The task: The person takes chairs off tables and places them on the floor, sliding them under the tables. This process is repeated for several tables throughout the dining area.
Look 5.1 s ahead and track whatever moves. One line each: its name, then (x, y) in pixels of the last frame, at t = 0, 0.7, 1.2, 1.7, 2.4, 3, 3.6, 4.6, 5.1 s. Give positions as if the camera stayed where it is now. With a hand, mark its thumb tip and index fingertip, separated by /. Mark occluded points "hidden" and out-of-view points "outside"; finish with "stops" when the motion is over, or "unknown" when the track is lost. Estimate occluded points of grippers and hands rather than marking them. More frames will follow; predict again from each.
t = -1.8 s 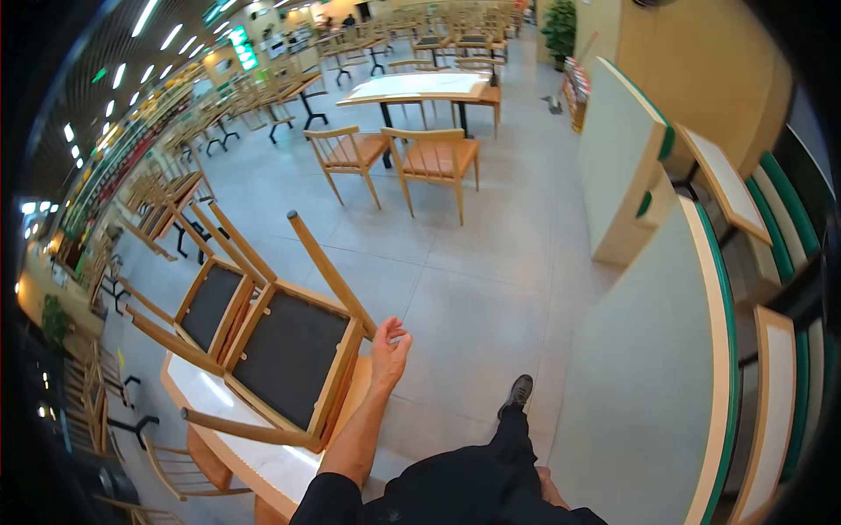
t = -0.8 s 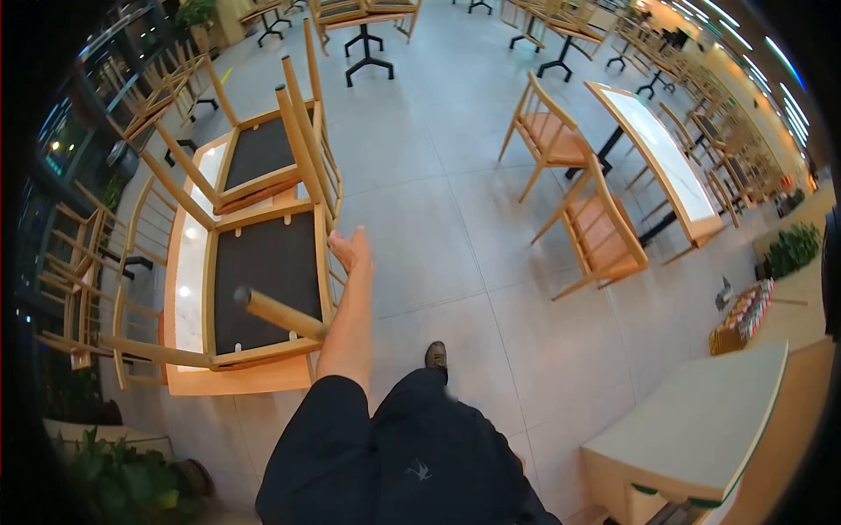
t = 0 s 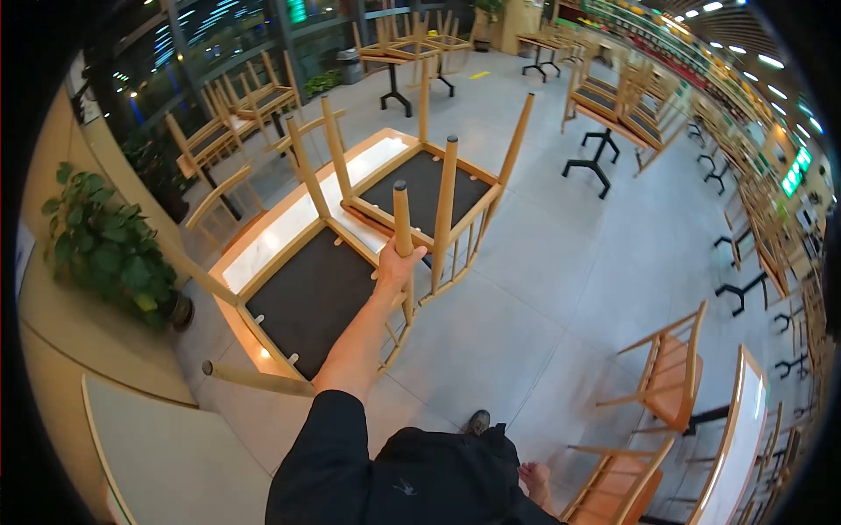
wooden chair with orange seat: (315, 299) (315, 290) (293, 290) (271, 326) (398, 474) (394, 433) (407, 388) (412, 396) (422, 379)
left hand: (421, 247)/(411, 246) (369, 255)/(365, 261) (241, 288)/(240, 301) (170, 353)/(172, 373) outside (405, 516)/(406, 508) (394, 463)/(400, 450) (412, 484)/(413, 475) (447, 488)/(449, 488)
right hand: (529, 464)/(528, 462) (549, 377)/(547, 375) (441, 359)/(434, 345) (450, 331)/(434, 318) (470, 323)/(446, 327) (434, 473)/(419, 474) (435, 435)/(417, 432) (463, 461)/(444, 461) (506, 315)/(503, 315)

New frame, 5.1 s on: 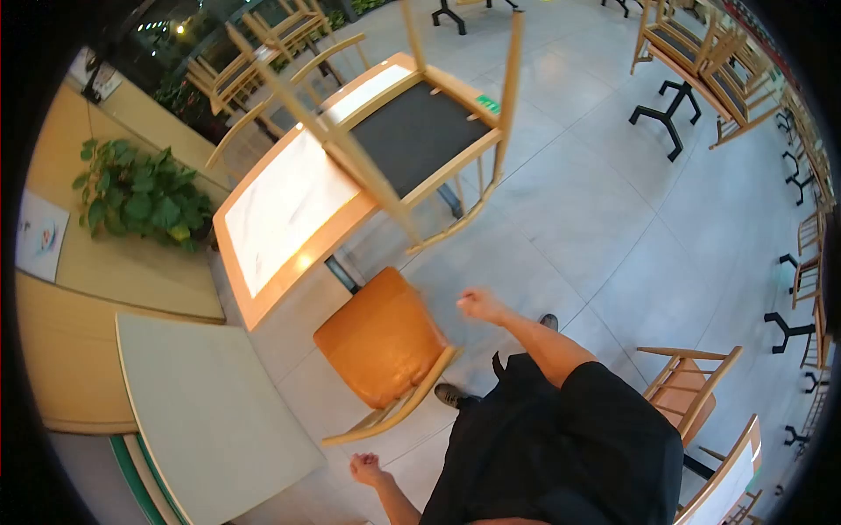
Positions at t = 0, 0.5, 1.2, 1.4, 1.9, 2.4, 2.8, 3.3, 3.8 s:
wooden chair with orange seat: (414, 135) (414, 135) (416, 130) (421, 111) (441, 107) (569, 124) (627, 168) (581, 175) (557, 166)
left hand: (353, 455)/(357, 456) (508, 200)/(482, 184) (521, 72)/(517, 74) (498, 47)/(497, 50) outside (693, 62)/(698, 75) (735, 259)/(732, 260) (639, 253)/(626, 251) (590, 197)/(578, 202)
right hand: (459, 303)/(460, 300) (633, 319)/(633, 323) (630, 220)/(629, 222) (619, 166)/(617, 167) (579, 111)/(557, 113) (617, 57)/(600, 55) (647, 49)/(637, 48) (651, 86)/(644, 88) (607, 161)/(595, 161)

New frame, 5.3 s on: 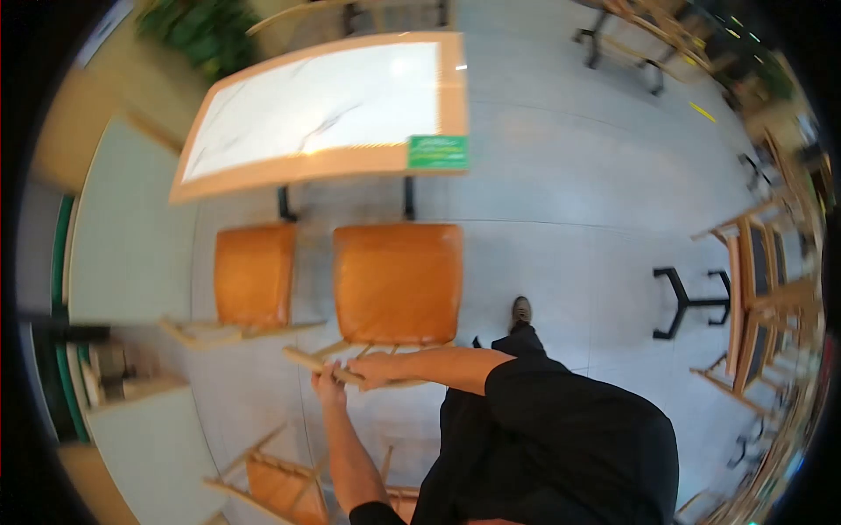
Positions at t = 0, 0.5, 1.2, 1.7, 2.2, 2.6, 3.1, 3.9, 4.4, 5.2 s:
wooden chair with orange seat: (397, 289) (423, 240) stops

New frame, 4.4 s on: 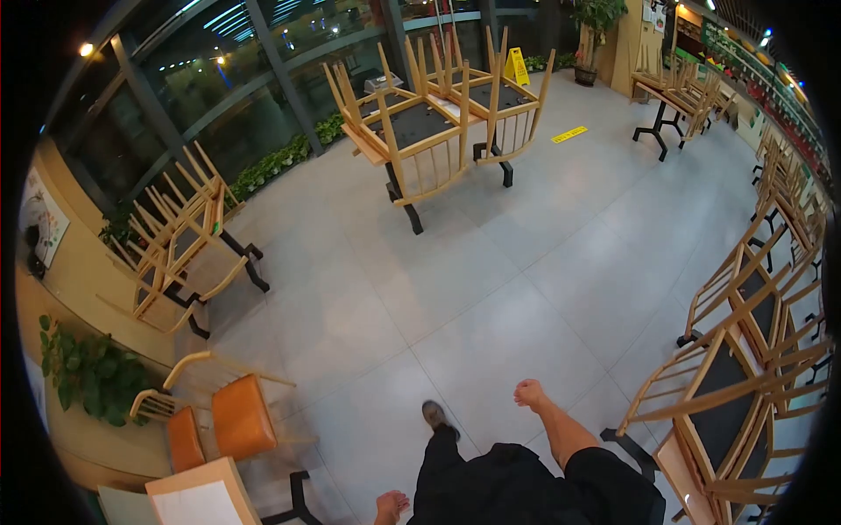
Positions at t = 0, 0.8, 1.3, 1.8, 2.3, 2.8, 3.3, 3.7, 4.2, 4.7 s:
wooden chair with orange seat and torn underside: (414, 131) (414, 131) (414, 131) (411, 128) (414, 124) (415, 117) (418, 112) (410, 135) (389, 155) (424, 227)
left hand: (396, 492)/(399, 491) (422, 236)/(422, 238) (455, 131)/(446, 129) (474, 100)/(471, 97) (469, 95)/(465, 94) (459, 82)/(456, 81) (443, 65)/(442, 66) (443, 56)/(441, 58) (386, 85)/(385, 93) (369, 261)/(374, 262)
right hand: (515, 391)/(515, 390) (517, 311)/(516, 312) (544, 225)/(543, 225) (541, 231)/(541, 231) (527, 163)/(526, 165) (500, 152)/(499, 153) (490, 162)/(492, 167) (496, 147)/(489, 147) (484, 106)/(472, 105) (452, 104)/(440, 108)

